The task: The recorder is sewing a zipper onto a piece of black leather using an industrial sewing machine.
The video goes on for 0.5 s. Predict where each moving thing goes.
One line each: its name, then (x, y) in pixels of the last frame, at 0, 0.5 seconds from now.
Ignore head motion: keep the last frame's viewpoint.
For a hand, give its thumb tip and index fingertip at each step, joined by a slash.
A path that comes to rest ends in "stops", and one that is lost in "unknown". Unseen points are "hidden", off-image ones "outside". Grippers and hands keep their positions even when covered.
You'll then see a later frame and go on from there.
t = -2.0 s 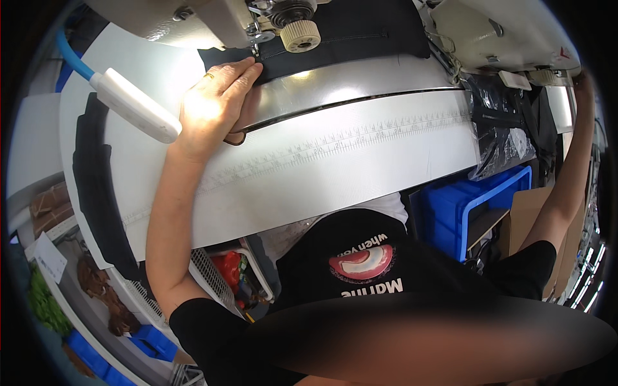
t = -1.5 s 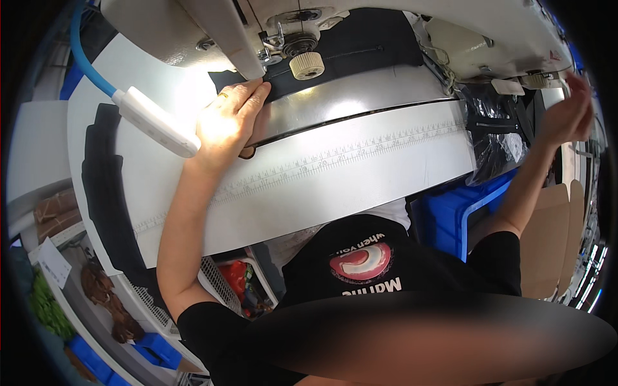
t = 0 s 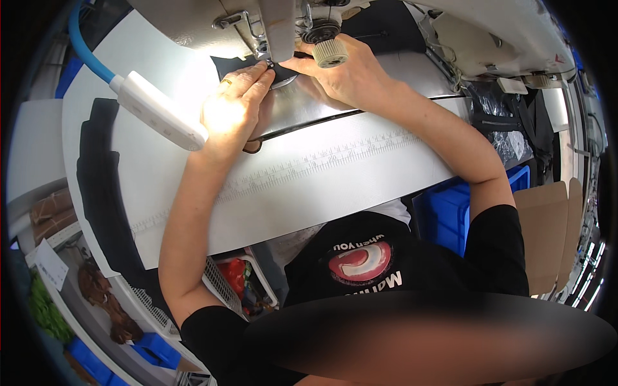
right hand: (301, 77)/(295, 67) (410, 43)/(396, 29)

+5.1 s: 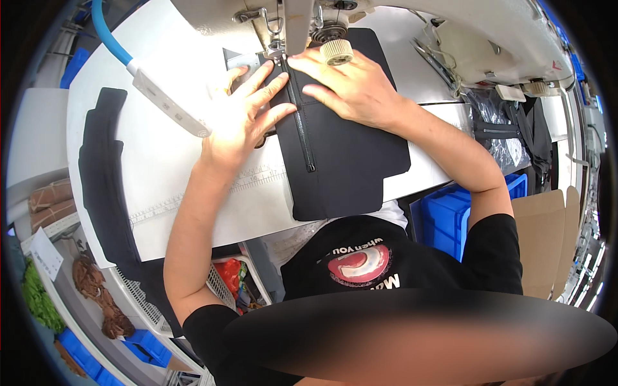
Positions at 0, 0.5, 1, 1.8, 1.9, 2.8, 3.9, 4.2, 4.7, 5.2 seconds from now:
black leather panel with zipper: (338, 127) (338, 123) (338, 116) (344, 117) (340, 117) (344, 118) (337, 92) (334, 80) (331, 70) (323, 63)
left hand: (284, 109)/(284, 77) (284, 114)/(279, 82) (313, 196)/(319, 168) (316, 187)/(323, 166) (311, 197)/(324, 171) (294, 134)/(297, 119) (287, 111)/(286, 86) (287, 108)/(289, 82) (288, 109)/(287, 87) (287, 95)/(285, 75)
right hand: (308, 93)/(299, 68) (318, 93)/(305, 71) (375, 175)/(369, 169) (373, 206)/(368, 177) (378, 210)/(370, 187) (352, 179)/(320, 168) (328, 143)/(308, 130) (326, 125)/(305, 114) (320, 106)/(303, 92) (329, 58)/(315, 64)

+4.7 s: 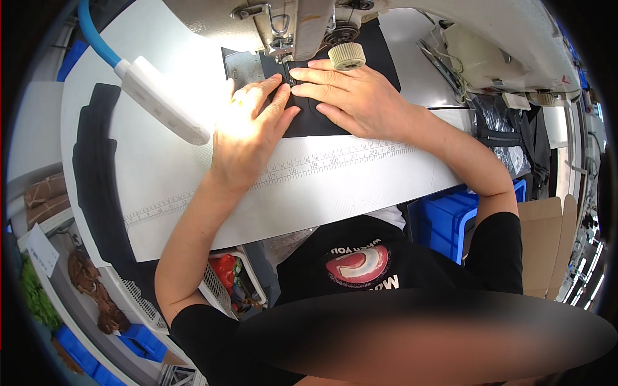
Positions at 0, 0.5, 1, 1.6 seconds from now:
black leather panel with zipper: (333, 69) (326, 63) (322, 54) (321, 57)
left hand: (287, 109)/(287, 86) (286, 94)/(284, 74) (279, 87)/(283, 70) (297, 109)/(279, 73)
right hand: (321, 107)/(303, 92) (332, 57)/(317, 63) (313, 78)/(307, 64) (367, 64)/(363, 53)

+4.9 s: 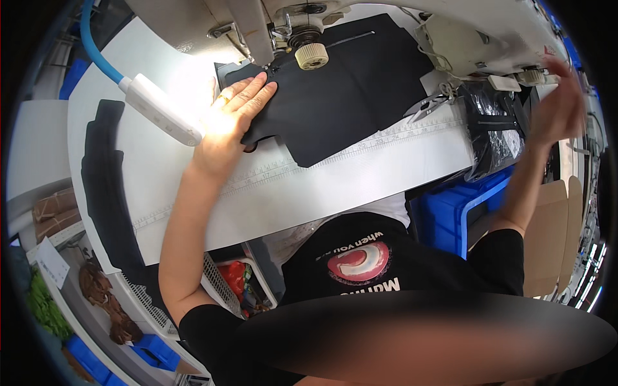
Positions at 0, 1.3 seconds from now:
left hand: (253, 121)/(272, 82) (288, 125)/(277, 83)

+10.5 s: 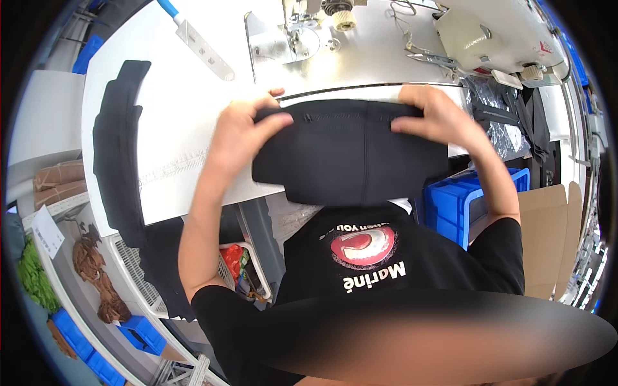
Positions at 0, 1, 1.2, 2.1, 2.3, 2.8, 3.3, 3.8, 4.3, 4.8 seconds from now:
black leather panel with zipper: (352, 152) (328, 92) (329, 96) (312, 117) (304, 129) (297, 132) (316, 146) (179, 269) hidden hidden
left hand: (281, 116)/(270, 110) (259, 70)/(240, 61) (267, 67)/(249, 62) (237, 98)/(235, 89) (246, 104)/(239, 96) (258, 111)/(254, 103) (269, 129)/(259, 123) (149, 292)/(140, 295) (124, 96)/(125, 82) (83, 155)/(82, 142)
right hand: (394, 121)/(402, 105) (388, 38)/(383, 39) (390, 42)/(386, 43) (382, 37)/(390, 58) (359, 45)/(371, 63) (345, 53)/(339, 64) (342, 90)/(343, 89) (355, 68)/(345, 67) (345, 71)/(339, 70) (532, 114)/(536, 111)

